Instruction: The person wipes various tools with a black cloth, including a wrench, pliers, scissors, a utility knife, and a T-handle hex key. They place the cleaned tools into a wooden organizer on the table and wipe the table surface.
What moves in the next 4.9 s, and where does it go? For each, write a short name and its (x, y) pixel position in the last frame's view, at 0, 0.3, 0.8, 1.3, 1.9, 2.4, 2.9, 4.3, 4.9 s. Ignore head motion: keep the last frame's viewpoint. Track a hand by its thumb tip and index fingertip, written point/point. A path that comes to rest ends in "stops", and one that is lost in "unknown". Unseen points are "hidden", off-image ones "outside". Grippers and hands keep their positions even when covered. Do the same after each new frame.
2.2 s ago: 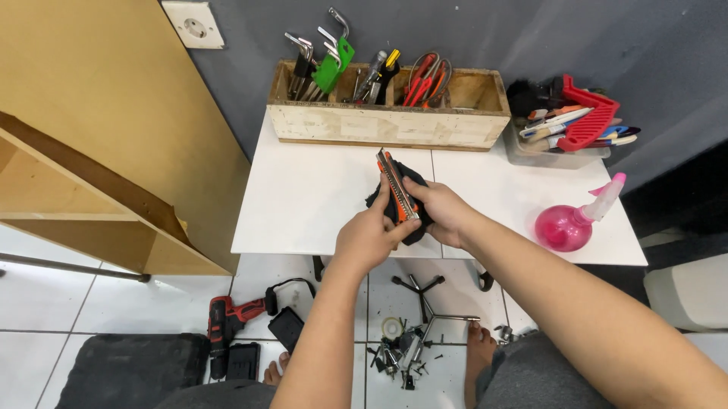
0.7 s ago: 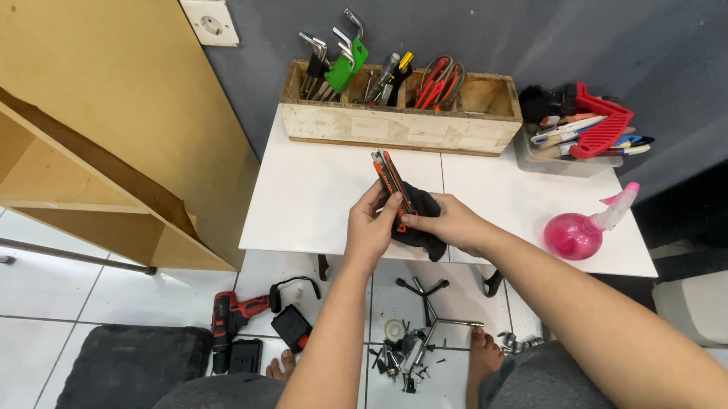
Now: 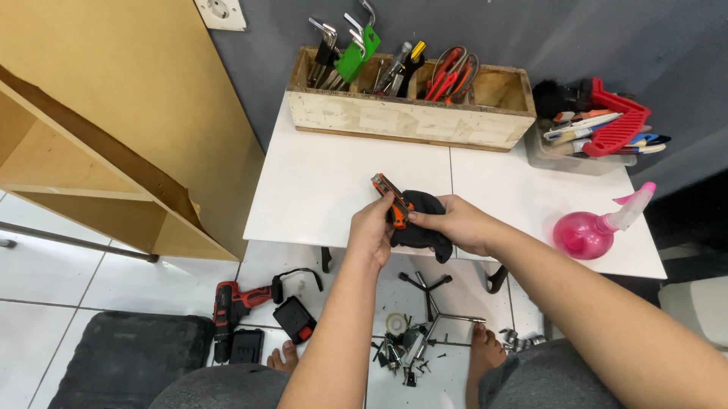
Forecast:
orange utility knife: (392, 199) (390, 199) (405, 190) (398, 189) (412, 176) (467, 112) (465, 81) (452, 89) (452, 89)
black cloth: (422, 223) (419, 221) (426, 228) (419, 222) (415, 234) (409, 235) (405, 237) (415, 219) (482, 196)
left hand: (392, 191)/(391, 196) (389, 190)/(393, 193) (416, 189)/(405, 185) (395, 186)/(397, 183) (389, 184)/(400, 188) (385, 191)/(395, 188) (384, 189)/(393, 187) (407, 202)/(398, 186) (386, 210)/(381, 199)
right hand: (401, 219)/(411, 229) (405, 205)/(416, 216) (412, 187)/(406, 204) (394, 192)/(410, 181) (410, 176)/(409, 185) (474, 111)/(472, 110) (459, 87)/(475, 74) (399, 205)/(405, 197) (480, 175)/(485, 187)

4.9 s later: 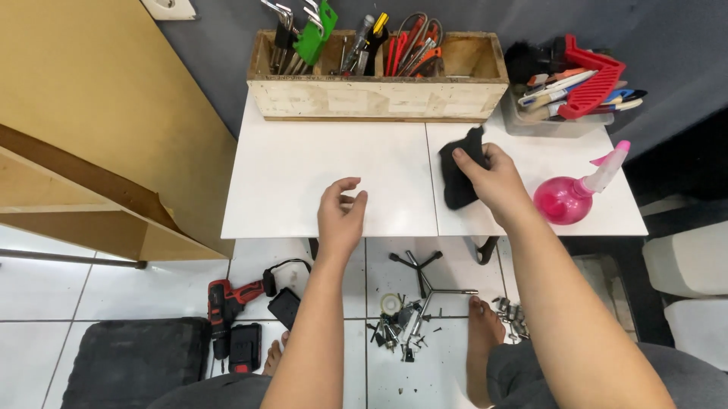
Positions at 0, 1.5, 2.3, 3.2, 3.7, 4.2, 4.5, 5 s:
black cloth: (461, 169) (344, 147) (291, 161) (300, 197) (387, 190) (392, 195) stops
left hand: (365, 194)/(359, 183) (220, 220)/(228, 209) (220, 222)/(225, 212) (218, 218)/(223, 209) (228, 214)/(221, 214) (354, 271)/(355, 275) (389, 331)/(389, 329) (410, 341)/(406, 327)
right hand: (456, 149)/(463, 160) (321, 159)/(324, 137) (266, 178)/(267, 155) (277, 214)/(272, 195) (367, 209)/(374, 180) (401, 254)/(406, 250) (429, 296)/(432, 292) (420, 307)/(427, 313)

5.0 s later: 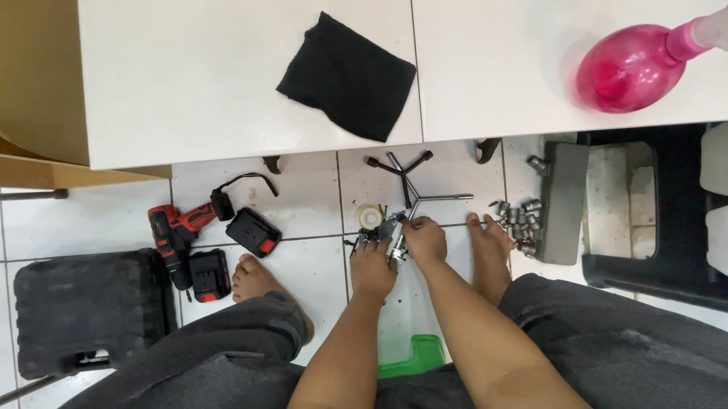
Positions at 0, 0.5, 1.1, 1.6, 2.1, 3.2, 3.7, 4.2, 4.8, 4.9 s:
black cloth: (347, 77) (347, 77) (347, 77) (347, 77) (347, 77) (347, 77) (331, 74) (352, 53) (353, 57) (352, 59)
silver Y-shaped socket wrench: (419, 199) (425, 200) (425, 230) (422, 224) (448, 223) (350, 243) (249, 283) (241, 71) (300, 54) (307, 53)
black Y-shaped socket wrench: (403, 173) (403, 173) (405, 195) (400, 196) (387, 190) stops
left hand: (393, 258)/(388, 242) (395, 251)/(391, 242) (406, 219)/(407, 220) (427, 211)/(419, 208) (405, 218)/(398, 214) (361, 230)/(359, 227) (291, 249)/(295, 237) (275, 81)/(286, 68) (310, 65)/(312, 67) (317, 65)/(317, 65)
right hand: (404, 221)/(413, 225) (421, 225)/(422, 230) (417, 238)/(412, 245) (415, 228)/(407, 238) (437, 232)/(429, 243) (377, 217)/(381, 229) (328, 121)/(326, 79) (346, 93)/(346, 59) (345, 104)/(346, 73) (346, 103)/(345, 74)

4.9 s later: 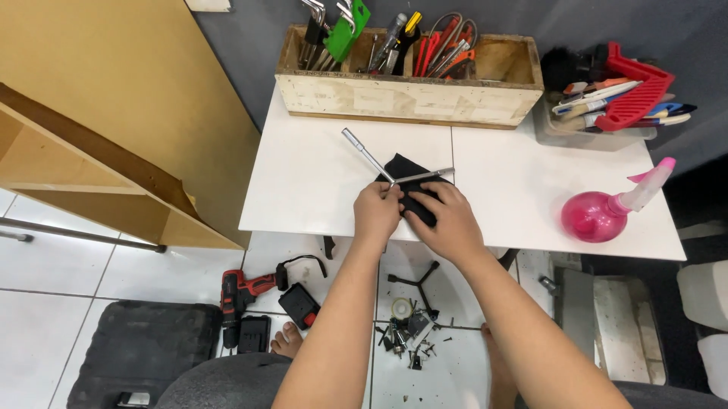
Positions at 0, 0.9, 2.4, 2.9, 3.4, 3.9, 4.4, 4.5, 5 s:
black cloth: (414, 187) (455, 192) (480, 187) stops
silver Y-shaped socket wrench: (394, 182) (368, 179) (349, 172) stops
black Y-shaped socket wrench: (419, 284) (419, 284) (419, 284) (419, 286) (415, 287) (406, 284) (409, 267) (406, 259) (412, 203)
left hand: (394, 188)/(391, 188) (363, 186)/(362, 187) (398, 290)/(398, 285) (396, 306)/(400, 278) (391, 299)/(390, 289) (389, 270)/(391, 273) (377, 231)/(385, 231) (368, 212)/(379, 216) (393, 206)/(366, 181)
right hand: (409, 212)/(410, 195) (472, 208)/(473, 204) (428, 300)/(434, 290) (427, 309)/(431, 306) (426, 300)/(430, 302) (430, 286)/(427, 285) (441, 249)/(443, 252) (437, 238)/(441, 229) (423, 188)/(424, 198)

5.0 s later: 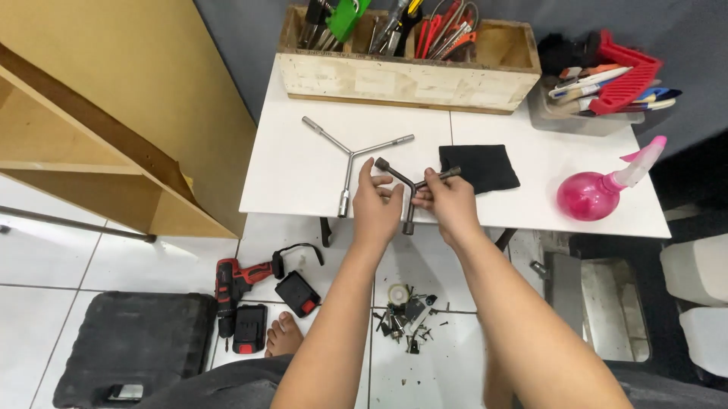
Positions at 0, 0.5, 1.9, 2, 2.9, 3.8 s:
black Y-shaped socket wrench: (414, 186) (408, 175) stops
pink spray bottle: (589, 194) (589, 194) (589, 194) (589, 194) (575, 197) (437, 203)
left hand: (397, 187)/(369, 163) (412, 195)/(407, 182) (456, 197)/(458, 185) (480, 202)/(484, 190) (577, 228)/(565, 181) (363, 233)/(363, 205)
right hand: (426, 171)/(425, 182) (414, 159)/(447, 158) (481, 190)/(488, 187) (507, 192)/(511, 195) (595, 159)/(617, 151) (403, 163)/(409, 161)

